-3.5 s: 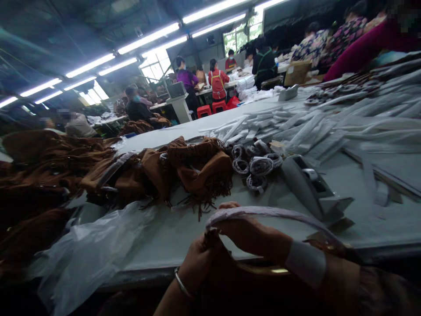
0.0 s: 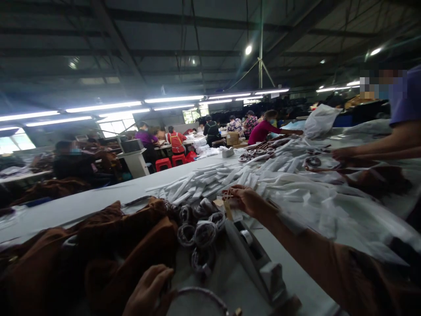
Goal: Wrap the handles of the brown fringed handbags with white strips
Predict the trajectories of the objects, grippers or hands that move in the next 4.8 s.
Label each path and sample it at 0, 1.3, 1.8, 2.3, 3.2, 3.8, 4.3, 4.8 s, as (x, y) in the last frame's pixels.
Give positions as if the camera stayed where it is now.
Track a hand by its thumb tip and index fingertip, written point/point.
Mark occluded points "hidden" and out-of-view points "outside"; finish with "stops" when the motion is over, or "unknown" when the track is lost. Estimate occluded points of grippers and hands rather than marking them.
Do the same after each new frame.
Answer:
brown fringed handbag: (263, 309) outside outside outside outside stops
paper hang tag with string: (228, 208) (100, 289) outside outside outside outside outside outside
left hand: (175, 290)/(175, 273) (68, 272)/(82, 273) (123, 312)/outside outside/(109, 314) outside outside outside outside
right hand: (228, 191)/(229, 190) (163, 292)/(161, 292) (190, 233)/(190, 225) outside outside (140, 310)/outside outside outside

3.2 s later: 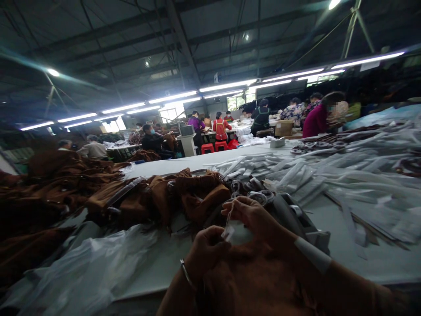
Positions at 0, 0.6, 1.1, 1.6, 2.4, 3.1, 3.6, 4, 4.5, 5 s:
brown fringed handbag: (247, 281) (247, 281) (247, 281) (247, 281) (247, 281) (244, 270) (242, 266) (242, 265) (240, 266) (235, 267)
paper hang tag with string: (228, 233) (233, 246) (231, 245) (234, 267) (231, 262) hidden hidden hidden (215, 230) (203, 241)
left hand: (233, 244)/(229, 237) (229, 244)/(230, 233) (238, 253)/(236, 264) (221, 253)/(222, 248) (209, 248)/(211, 253) (203, 229)/(207, 234) (204, 231)/(204, 233) (198, 229)/(199, 229) (196, 233)/(197, 231) (196, 230)/(196, 236)
right hand: (232, 199)/(232, 207) (235, 205)/(234, 206) (235, 208)/(238, 213) (220, 250)/(214, 231) (215, 249)/(215, 256) (210, 230)/(210, 233) (204, 231)/(206, 232) (210, 233)/(210, 235) (211, 227)/(206, 223) (197, 237)/(196, 242)

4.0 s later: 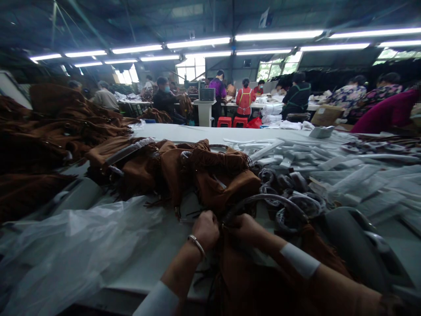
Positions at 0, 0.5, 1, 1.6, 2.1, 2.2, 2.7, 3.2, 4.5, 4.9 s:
brown fringed handbag: (266, 281) (269, 288) (266, 292) (267, 294) (268, 289) (268, 289) (268, 289) (273, 282) (322, 281) (283, 281)
paper hang tag with string: hidden (244, 236) (227, 249) (224, 245) (232, 235) (231, 230) (228, 222) (188, 229) (256, 248) (254, 253)
coiled strap in white wrapping: hidden hidden hidden hidden hidden hidden hidden (291, 188) (305, 180) (277, 223)
left hand: (216, 223)/(218, 224) (215, 231)/(216, 229) (220, 232)/(217, 237) (222, 236)/(217, 244) (217, 230)/(217, 237) (217, 229)/(218, 237) (222, 222)/(227, 227) (183, 219)/(175, 234) (273, 202)/(274, 198) (270, 198)/(268, 187)
right hand: (232, 234)/(231, 236) (240, 231)/(230, 220) (218, 241)/(216, 246) (218, 237)/(217, 241) (228, 230)/(221, 226) (229, 226)/(223, 220) (224, 229)/(224, 210) (278, 203)/(274, 188) (313, 182)/(312, 186) (277, 220)/(278, 228)

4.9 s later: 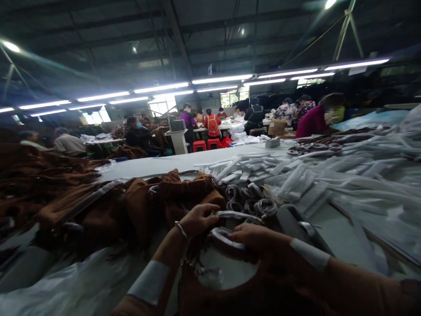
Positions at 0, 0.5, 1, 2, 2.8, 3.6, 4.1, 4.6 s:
brown fringed handbag: (247, 298) (241, 300) (238, 303) (239, 305) (277, 290) (265, 300) (256, 307) (244, 307)
coiled strap in white wrapping: (228, 240) (221, 225) (220, 225) (219, 236) hidden hidden (222, 231) (219, 228)
white wrapping strip: hidden hidden hidden hidden hidden (354, 208) (250, 235) (229, 237)
left hand: (220, 218)/(221, 208) (216, 226)/(219, 217) (220, 232)/(220, 218) unknown
right hand: (229, 237)/(230, 244) (219, 228)/(219, 224) (220, 226)/(215, 224) (220, 231)/(213, 215) (226, 224)/(225, 213) (349, 215)/(355, 218) (260, 238)/(268, 248) (231, 243)/(236, 251)

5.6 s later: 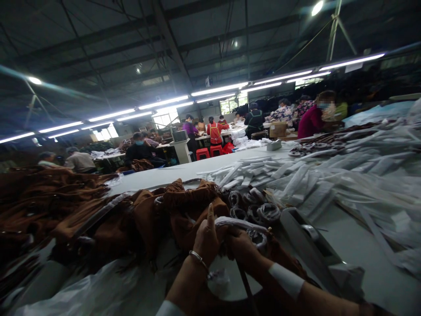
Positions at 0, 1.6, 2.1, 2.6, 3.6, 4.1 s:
brown fringed handbag: (253, 303) (252, 311) (250, 312) (251, 307) (243, 305) (246, 307)
paper hang tag with string: (219, 281) (220, 279) (221, 278) (219, 276) stops
white wrapping strip: (242, 272) (236, 253) (242, 237) (232, 223) hidden hidden
left hand: (223, 225)/(210, 204) (222, 222)/(218, 231) (223, 219)/(218, 229) (222, 218)/(222, 227) (229, 243)/(224, 247) (230, 244)/(229, 250)
right hand: (220, 233)/(222, 239) (230, 245)/(228, 251) (243, 235)/(242, 239) (252, 240)/(243, 230) (224, 236)/(225, 240) (229, 235)/(226, 242)

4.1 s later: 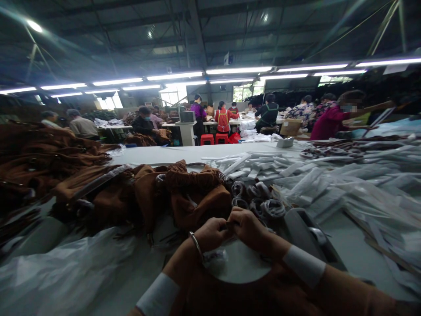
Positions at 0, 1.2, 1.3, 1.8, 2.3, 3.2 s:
brown fringed handbag: (243, 297) (270, 301) (275, 306) (292, 310) (268, 309) (241, 301)
paper hang tag with string: (216, 260) (223, 259) (224, 255) (231, 260) (224, 262) hidden
left hand: (233, 233)/(230, 238) (239, 226)/(234, 232) (241, 226)/(236, 231) (247, 228)/(240, 231) (239, 228)/(236, 232) (234, 230)/(235, 236)
right hand: (233, 224)/(230, 230) (328, 227)/(323, 223) (354, 252)/(355, 264) (375, 276)/(367, 278) (360, 311)/outside (234, 224)/(240, 236)

